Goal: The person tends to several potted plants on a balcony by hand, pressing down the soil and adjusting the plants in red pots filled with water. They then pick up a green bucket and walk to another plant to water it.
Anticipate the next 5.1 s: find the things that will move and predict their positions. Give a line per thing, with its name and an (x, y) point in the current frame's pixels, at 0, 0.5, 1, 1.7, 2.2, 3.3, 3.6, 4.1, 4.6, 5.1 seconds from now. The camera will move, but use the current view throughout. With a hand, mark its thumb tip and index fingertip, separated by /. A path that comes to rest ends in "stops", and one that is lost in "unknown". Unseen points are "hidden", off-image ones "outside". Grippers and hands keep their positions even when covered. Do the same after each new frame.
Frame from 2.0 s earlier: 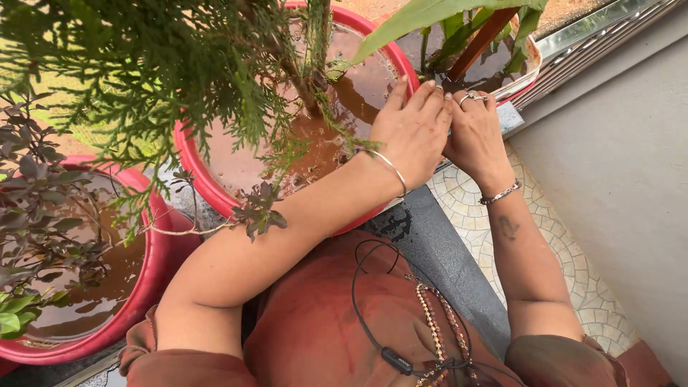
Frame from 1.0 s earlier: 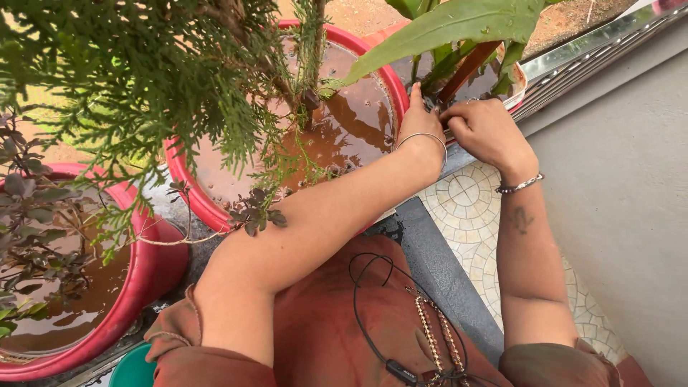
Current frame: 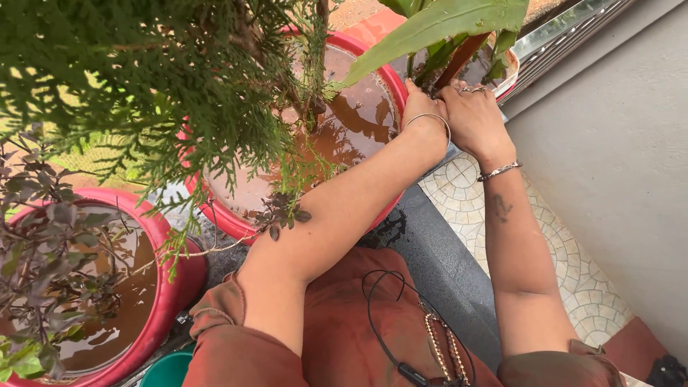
left hand: (423, 140)/(435, 107) (418, 137)/(426, 109) (418, 137)/(419, 113) (418, 142)/(421, 126) (419, 143)/(423, 122) (416, 141)/(422, 121) (415, 140)/(420, 123) (416, 140)/(420, 121) (422, 134)/(423, 118) (416, 139)/(421, 124)
right hand: (438, 101)/(445, 99) (439, 101)/(446, 109) (453, 95)/(459, 95) (443, 100)/(426, 91) (455, 103)/(442, 103) (460, 92)/(455, 90) (463, 73)/(456, 56) (450, 109)/(432, 106) (452, 98)/(425, 89) (449, 109)/(421, 97)

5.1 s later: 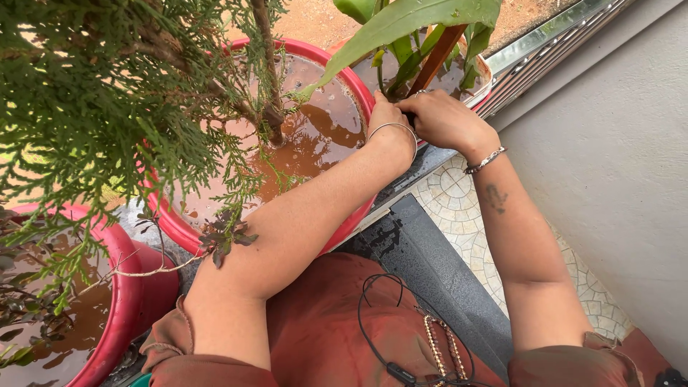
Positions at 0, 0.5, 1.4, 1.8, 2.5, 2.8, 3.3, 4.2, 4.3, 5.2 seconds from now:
left hand: (391, 151)/(396, 135) (394, 147)/(397, 124) (393, 147)/(396, 132) (389, 134)/(388, 122) (390, 134)/(391, 121) (391, 139)/(391, 123) (390, 135)/(391, 121) (386, 141)/(391, 125) (385, 142)/(392, 124) (393, 138)/(397, 126)
right hand: (420, 120)/(393, 109) (432, 80)/(433, 63) (446, 115)/(424, 110) (435, 116)/(414, 113) (433, 120)/(411, 116) (425, 123)/(401, 114) (420, 127)/(406, 119) (438, 107)/(427, 109) (445, 90)/(434, 89) (439, 112)/(418, 111)

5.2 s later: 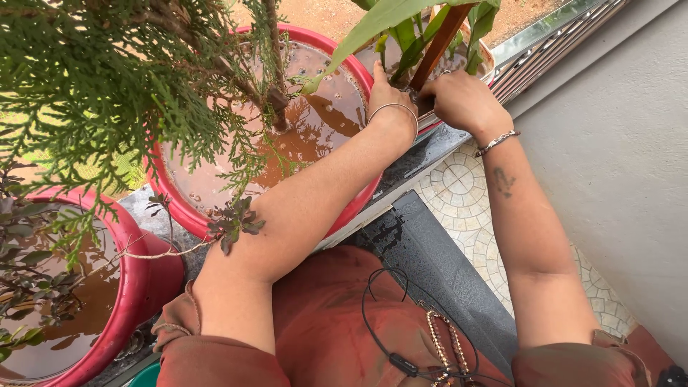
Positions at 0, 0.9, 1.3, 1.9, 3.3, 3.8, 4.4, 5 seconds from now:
left hand: (395, 126)/(400, 114) (407, 119)/(407, 106) (403, 109)/(405, 105) (408, 137)/(399, 122) (402, 125)/(404, 110) stops
right hand: (441, 99)/(420, 98) (425, 94)/(418, 91) (425, 104)/(421, 103) (417, 105)/(417, 100) stops

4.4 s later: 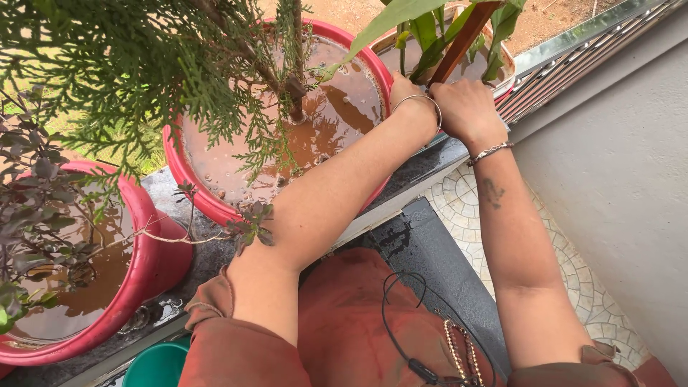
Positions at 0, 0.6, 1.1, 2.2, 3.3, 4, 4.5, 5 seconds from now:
left hand: (419, 132)/(420, 111) (418, 128)/(421, 112) (422, 124)/(423, 108) (412, 118)/(416, 110) (315, 188)/(276, 137) (283, 160)/(284, 149) (263, 135)/(264, 123) (285, 159)/(271, 139)
right hand: (440, 102)/(440, 102) (437, 101)/(435, 102) (436, 101)/(435, 99) (429, 104)/(418, 95) (305, 178)/(298, 152) (310, 142)/(306, 130) (303, 147)/(292, 139) (321, 129)/(321, 124)

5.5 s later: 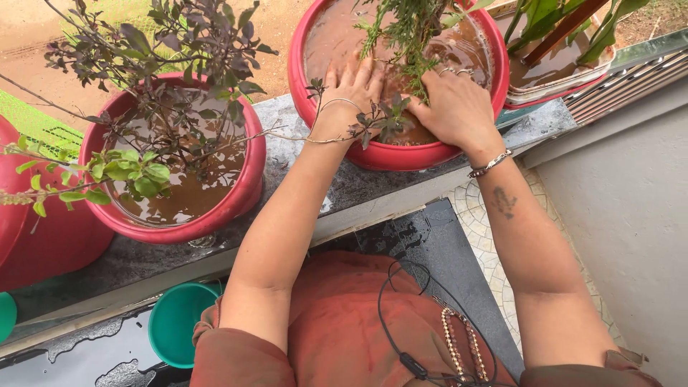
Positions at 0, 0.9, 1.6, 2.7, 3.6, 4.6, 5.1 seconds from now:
left hand: (381, 109)/(381, 63) (400, 93)/(375, 40) (388, 70)/(369, 31) (404, 108)/(380, 61) (406, 107)/(380, 63) (378, 76)/(380, 74) (397, 97)/(364, 50)
right hand: (410, 97)/(432, 88) (421, 87)/(440, 38) (422, 120)/(426, 86) (429, 99)/(423, 86) (426, 97)/(429, 82) (430, 85)/(425, 81) (406, 124)/(427, 74)

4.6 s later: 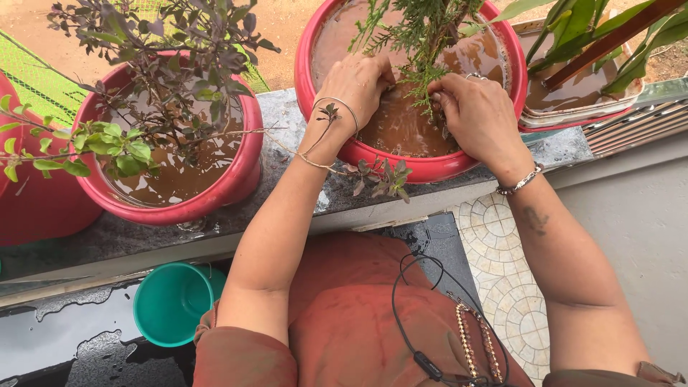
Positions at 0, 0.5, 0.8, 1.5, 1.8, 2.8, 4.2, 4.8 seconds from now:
left hand: (386, 79)/(389, 78) (405, 103)/(377, 51) (408, 99)/(378, 48) (405, 92)/(376, 50) (408, 100)/(381, 54) (409, 101)/(384, 54) (396, 103)/(388, 42) (390, 97)/(382, 56)
right hand: (438, 95)/(435, 90) (409, 132)/(440, 83) (409, 125)/(441, 67) (407, 117)/(439, 65) (408, 123)/(436, 72) (404, 125)/(439, 80) (388, 132)/(385, 82) (388, 132)/(391, 72)

